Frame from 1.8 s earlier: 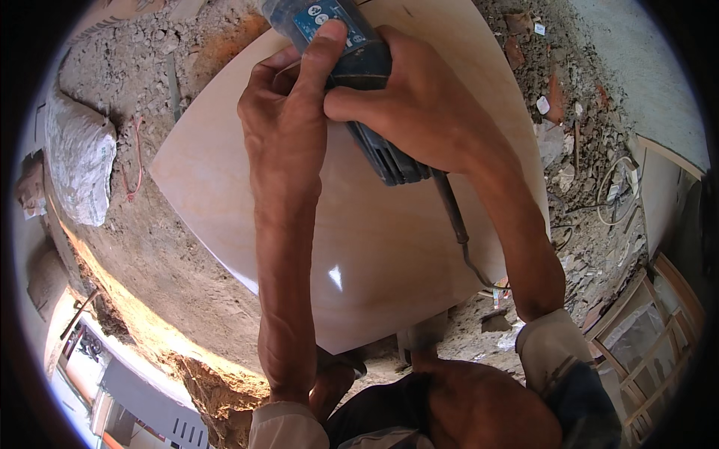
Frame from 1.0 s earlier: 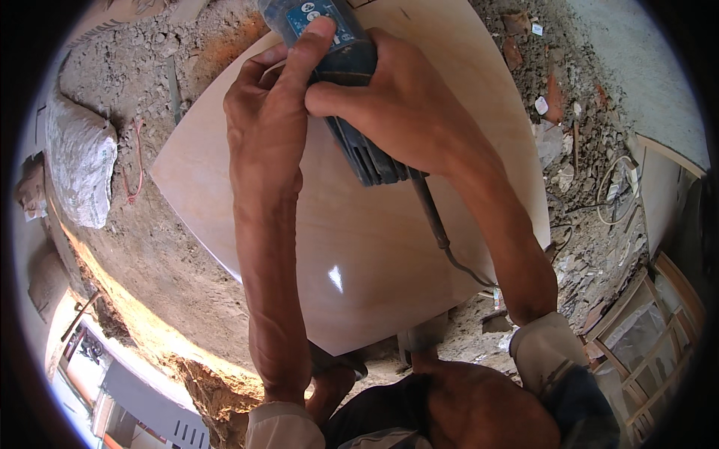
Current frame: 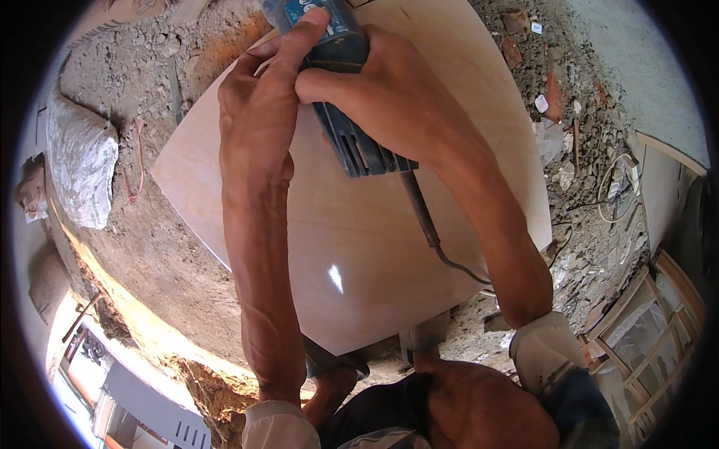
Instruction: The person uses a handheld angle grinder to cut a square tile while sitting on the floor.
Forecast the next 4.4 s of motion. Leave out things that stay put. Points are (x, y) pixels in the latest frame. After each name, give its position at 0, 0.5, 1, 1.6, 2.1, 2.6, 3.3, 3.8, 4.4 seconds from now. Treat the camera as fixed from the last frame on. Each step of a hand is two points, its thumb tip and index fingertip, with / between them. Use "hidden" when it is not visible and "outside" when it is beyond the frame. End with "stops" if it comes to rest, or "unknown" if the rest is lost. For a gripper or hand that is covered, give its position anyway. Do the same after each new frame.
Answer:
left hand: (316, 26)/(304, 46) (304, 26)/(305, 28) (311, 24)/(307, 38) (308, 25)/(305, 39) (310, 28)/(306, 38) (309, 32)/(305, 39) (331, 33)/(296, 54) (326, 36)/(307, 52) (332, 37)/(297, 55)
right hand: (307, 90)/(324, 97) (303, 85)/(316, 91) (305, 84)/(316, 91) (304, 87)/(317, 94) (305, 90)/(319, 97) (309, 94)/(321, 101) (313, 98)/(325, 102) stops

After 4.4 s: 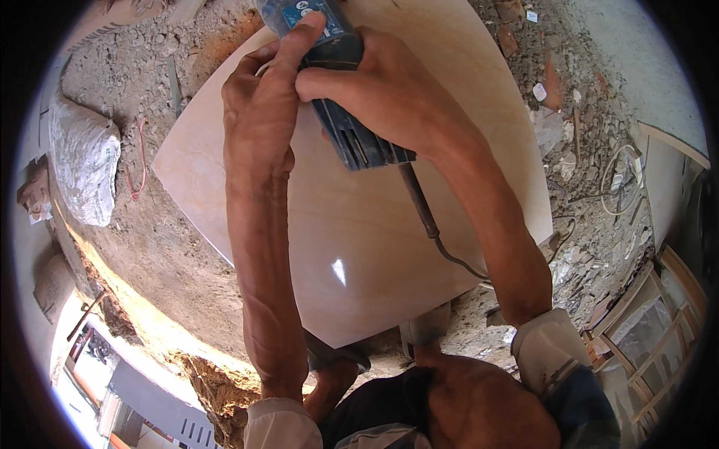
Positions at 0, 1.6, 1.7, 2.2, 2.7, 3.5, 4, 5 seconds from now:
blue corded angle grinder: (333, 56) (350, 61) (354, 63) (387, 82) (400, 85) (399, 91) (393, 85) (390, 74)
large beige square tile: (355, 172) (344, 155) (338, 156) (328, 148) stops
left hand: (319, 28)/(291, 48) (215, 222)/(231, 233) (205, 215)/(223, 220) (168, 178)/(184, 188) (168, 172)/(178, 181) (168, 172)/(178, 181) (166, 172)/(180, 185) (166, 173)/(175, 181)
right hand: (305, 91)/(318, 94) (326, 106)/(350, 65) (332, 109)/(354, 70) (368, 122)/(385, 80) (373, 127)/(395, 86) (381, 130)/(400, 95) (370, 124)/(391, 93) (373, 111)/(390, 98)

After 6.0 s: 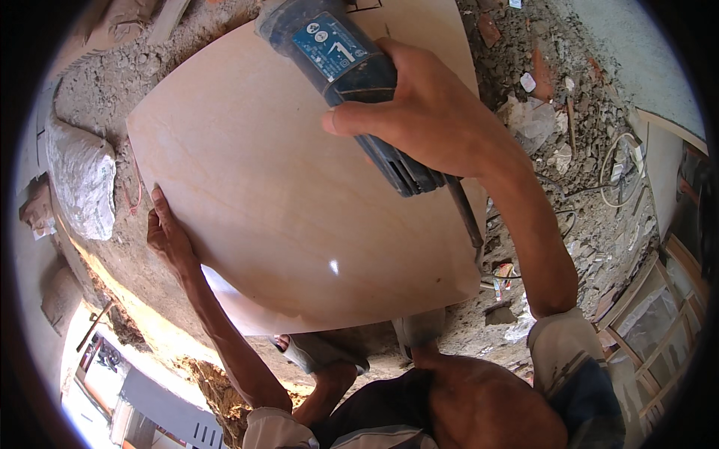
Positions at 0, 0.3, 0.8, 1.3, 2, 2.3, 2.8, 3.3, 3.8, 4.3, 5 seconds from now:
blue corded angle grinder: (359, 80) (359, 79) (371, 83) (355, 79) (354, 81) (357, 80) (358, 82) (359, 82) (356, 80) (350, 69) (348, 68)
left hand: (158, 191)/(169, 196) (158, 190)/(169, 196) (157, 190)/(171, 197) (158, 192)/(175, 203) stops
right hand: (337, 126)/(358, 100) (340, 125)/(360, 97) (348, 124)/(368, 102) (337, 125)/(358, 96) (332, 125)/(358, 97) (334, 125)/(359, 99) (337, 127)/(358, 102) (336, 129)/(359, 106) (337, 127)/(359, 95) (327, 117)/(355, 81) (325, 116)/(356, 93)

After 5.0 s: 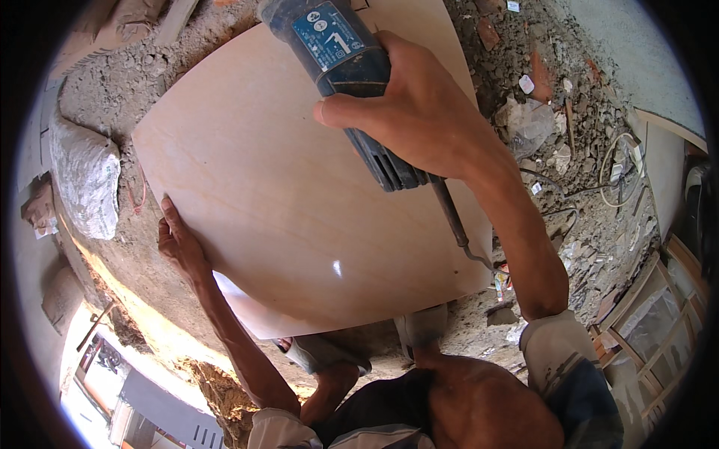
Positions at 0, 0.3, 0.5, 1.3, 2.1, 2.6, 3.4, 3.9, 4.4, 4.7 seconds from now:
blue corded angle grinder: (352, 71) (355, 74) (356, 75) (368, 78) (369, 74) (362, 64) (366, 63) (369, 64) (373, 67) (374, 68)
right hand: (331, 116)/(359, 95) (335, 119)/(360, 96) (333, 121)/(359, 94) (347, 119)/(370, 102) (347, 120)/(368, 99) (342, 110)/(360, 93) (344, 112)/(359, 88) (348, 111)/(362, 89) stops

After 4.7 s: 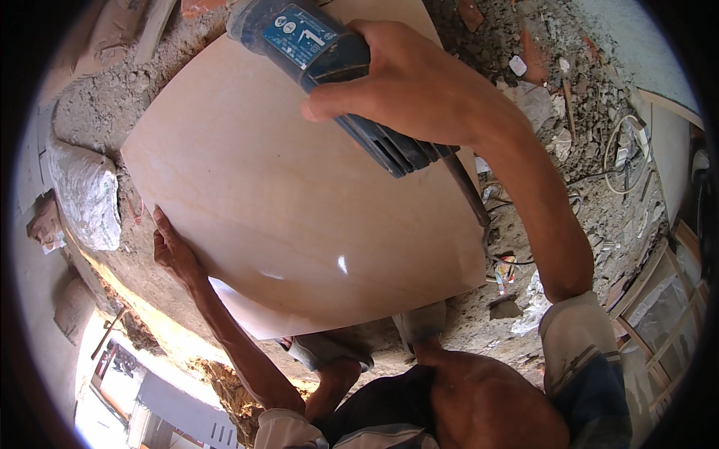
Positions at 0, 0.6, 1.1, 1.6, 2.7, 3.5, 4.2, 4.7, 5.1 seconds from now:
blue corded angle grinder: (337, 64) (340, 64) (345, 67) (346, 69) (351, 72) (334, 66) (317, 61) (287, 95) (275, 101)
large beige square tile: (308, 147) (308, 147) (308, 147) (308, 147) (308, 148) (308, 148) (308, 146) (304, 157) (301, 161)
left hand: (158, 211)/(177, 216) (158, 210)/(177, 216) (158, 208)/(179, 218) (158, 208)/(179, 219) (159, 209)/(178, 218) (158, 208)/(177, 217) (159, 212)/(177, 218) (168, 229)/(190, 234) (171, 232)/(193, 236)
right hand: (313, 117)/(340, 86) (317, 118)/(340, 84) (323, 119)/(343, 86) (323, 121)/(341, 85) (328, 122)/(348, 86) unknown

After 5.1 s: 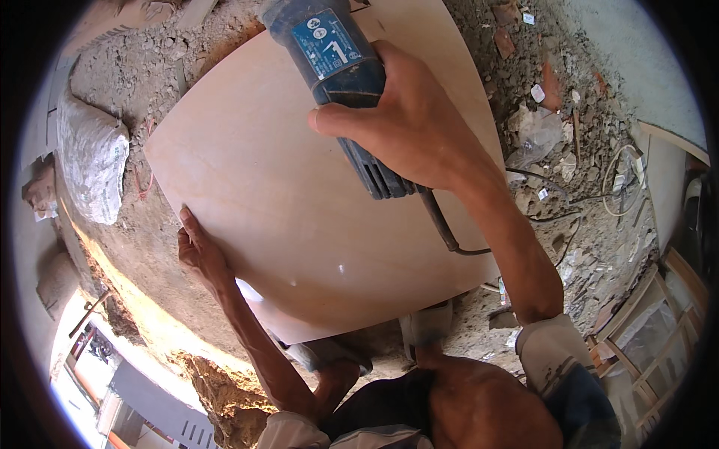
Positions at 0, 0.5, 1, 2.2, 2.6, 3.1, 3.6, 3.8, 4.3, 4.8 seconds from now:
blue corded angle grinder: (347, 83) (348, 80) (351, 82) (341, 58) (347, 68) (340, 53) (344, 57) stops
right hand: (326, 124)/(351, 87) (321, 123)/(353, 88) (322, 121)/(352, 85) (320, 98)/(346, 98) (325, 108)/(351, 110) (311, 96)/(336, 89) (315, 99)/(341, 93) stops

